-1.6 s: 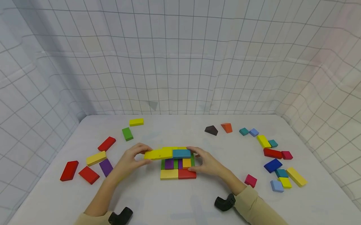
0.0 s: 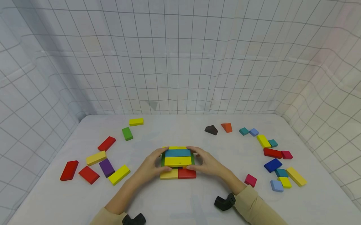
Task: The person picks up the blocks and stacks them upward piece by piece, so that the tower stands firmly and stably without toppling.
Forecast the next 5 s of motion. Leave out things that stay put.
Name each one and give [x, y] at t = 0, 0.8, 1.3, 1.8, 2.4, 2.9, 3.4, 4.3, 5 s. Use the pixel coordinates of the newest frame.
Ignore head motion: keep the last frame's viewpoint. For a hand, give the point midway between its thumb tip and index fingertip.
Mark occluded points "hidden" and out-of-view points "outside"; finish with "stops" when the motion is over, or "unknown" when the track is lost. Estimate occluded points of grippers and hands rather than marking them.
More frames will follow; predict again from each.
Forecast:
yellow block: [119, 175] [119, 175] [119, 175] [129, 168] [176, 156] [181, 155] stops
left hand: [165, 158] [132, 164] [118, 175] [129, 168] [175, 156] [180, 156] [176, 156] [114, 152] [96, 159]

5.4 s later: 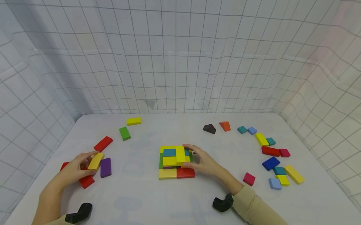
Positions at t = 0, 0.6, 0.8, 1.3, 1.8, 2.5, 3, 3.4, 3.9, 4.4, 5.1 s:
pale yellow block: [96, 161] [111, 149] [141, 148] [171, 154] stops
purple block: [105, 167] [105, 167] [105, 167] [105, 167] [105, 167] [105, 167] [110, 165] [115, 163] [151, 149] [174, 147] [176, 148]
left hand: [93, 162] [108, 150] [136, 149] [168, 155] [167, 155] [146, 155] [109, 165] [109, 165] [143, 151] [166, 148] [167, 148]

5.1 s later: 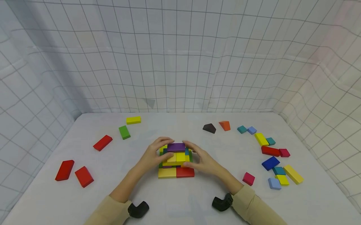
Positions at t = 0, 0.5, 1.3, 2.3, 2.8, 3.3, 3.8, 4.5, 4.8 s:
red block: [84, 177] [84, 177] [95, 173] [173, 156] [176, 156] stops
left hand: [167, 148] [115, 156] [88, 173] [165, 158] [168, 158] [169, 153] [169, 154] [127, 138] [102, 141]

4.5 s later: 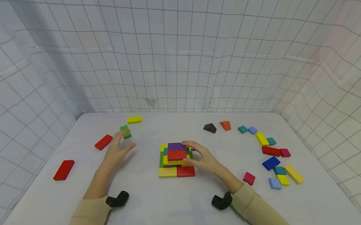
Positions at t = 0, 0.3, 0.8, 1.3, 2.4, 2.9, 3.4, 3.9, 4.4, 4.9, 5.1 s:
red block: [104, 142] [104, 142] [112, 133] [167, 141] [177, 144] stops
red block: [64, 170] [64, 170] [64, 170] [64, 170] [64, 170] [64, 170] [66, 169] [121, 151] [169, 156] [176, 153] [177, 152]
left hand: [128, 138] [103, 140] [108, 134] [161, 143] [149, 142] [74, 155] [65, 166] [117, 153] [165, 159] [171, 157] [173, 156]

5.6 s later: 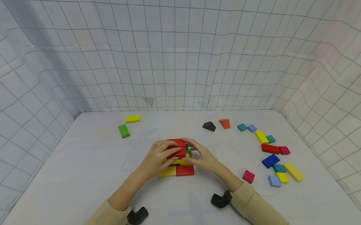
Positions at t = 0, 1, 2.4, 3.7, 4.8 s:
green block: [124, 131] [124, 131] [126, 137] [176, 141] [176, 140]
left hand: [173, 155] [165, 150] [121, 137] [169, 142] [129, 122]

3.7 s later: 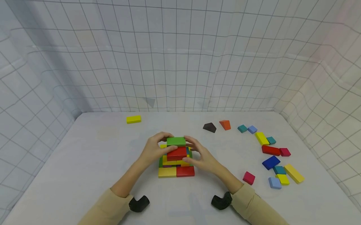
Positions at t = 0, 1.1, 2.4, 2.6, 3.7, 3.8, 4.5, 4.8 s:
yellow block: [134, 119] [134, 119] [158, 130] [171, 145] [177, 150] stops
left hand: [170, 143] [130, 122] [149, 135] [161, 149] [167, 149] stops
right hand: [179, 148] [177, 149] [177, 149] [178, 149] [177, 148] [178, 147] [184, 143] [220, 131]

